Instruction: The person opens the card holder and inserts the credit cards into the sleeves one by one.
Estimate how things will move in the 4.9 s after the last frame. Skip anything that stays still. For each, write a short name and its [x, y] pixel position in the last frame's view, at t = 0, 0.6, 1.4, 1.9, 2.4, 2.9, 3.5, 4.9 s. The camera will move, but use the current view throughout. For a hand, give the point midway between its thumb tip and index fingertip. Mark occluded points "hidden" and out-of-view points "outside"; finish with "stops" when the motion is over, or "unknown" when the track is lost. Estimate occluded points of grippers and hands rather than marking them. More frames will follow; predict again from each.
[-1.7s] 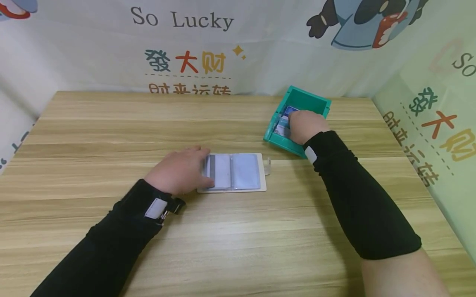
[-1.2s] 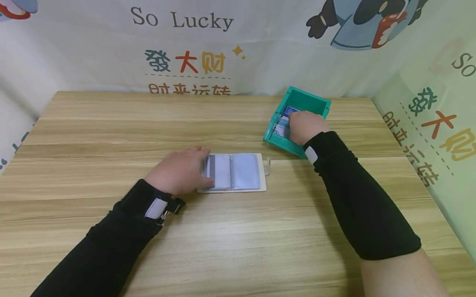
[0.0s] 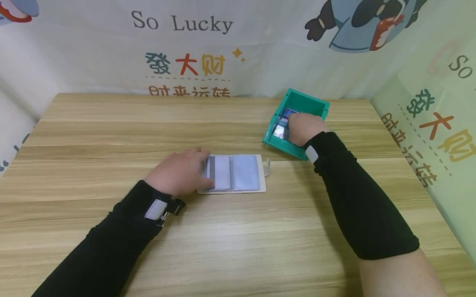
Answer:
white patterned credit card: [283, 130] [284, 129] [271, 132] [246, 157] [242, 165] [240, 167] [239, 169] [229, 169]
right hand: [283, 133] [279, 128] [267, 121] [241, 145] [236, 152] [235, 156] [235, 160] [229, 162]

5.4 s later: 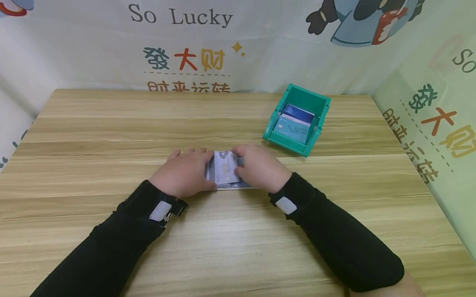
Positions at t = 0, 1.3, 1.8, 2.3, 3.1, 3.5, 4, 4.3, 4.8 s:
teal VIP credit card: [292, 129] [292, 129] [292, 129] [292, 129] [281, 125] stops
right hand: [228, 160] [219, 166] [220, 164] [270, 122] [282, 126] [284, 126] [284, 127] [284, 127] [284, 118]

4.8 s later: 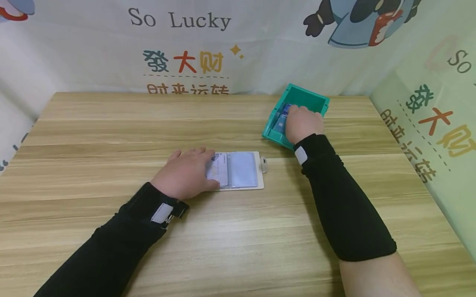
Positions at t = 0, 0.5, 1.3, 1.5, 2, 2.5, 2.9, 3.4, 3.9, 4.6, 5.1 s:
teal VIP credit card: [281, 122] [283, 120] [288, 117] [282, 117] [252, 139] [237, 148] [230, 155] [222, 167] [222, 166] [225, 166] [228, 166]
right hand: [283, 119] [282, 122] [284, 116] [280, 117] [252, 134] [237, 138] [234, 144] [242, 162] stops

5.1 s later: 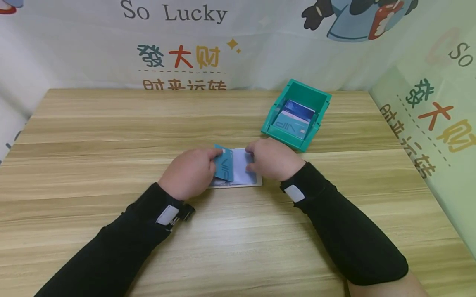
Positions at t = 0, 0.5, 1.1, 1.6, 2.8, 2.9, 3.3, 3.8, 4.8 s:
teal VIP credit card: [224, 163] [227, 166] [233, 165] [238, 166] [241, 165] [241, 165] [240, 162] [239, 161] [230, 166]
left hand: [215, 156] [216, 159] [220, 159] [224, 156] [230, 162] [230, 162] [220, 159] [209, 164] [211, 165]
right hand: [240, 160] [240, 161] [243, 154] [243, 152] [238, 149] [237, 150] [237, 148] [235, 145] [221, 152]

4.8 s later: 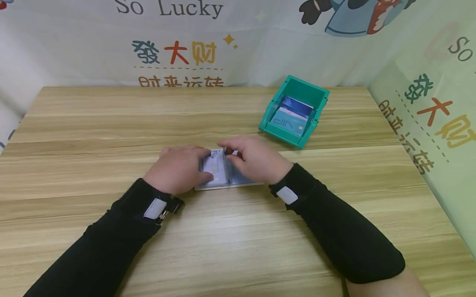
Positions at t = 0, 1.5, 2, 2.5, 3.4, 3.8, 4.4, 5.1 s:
teal VIP credit card: [289, 123] [289, 123] [289, 123] [285, 121] [279, 118] [279, 117] [279, 117] [282, 115]
right hand: [218, 150] [218, 163] [218, 164] [256, 122] [283, 122] [283, 123] [283, 119] [281, 115]

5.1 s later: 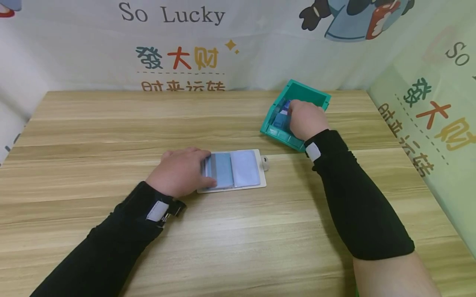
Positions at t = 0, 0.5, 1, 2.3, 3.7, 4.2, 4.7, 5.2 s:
teal VIP credit card: [283, 118] [289, 107] [255, 135] [235, 164] [224, 168] [220, 168] [217, 169] [215, 170]
right hand: [282, 118] [286, 104] [253, 128] [230, 160] [224, 171] [223, 173] [222, 174] [220, 170]

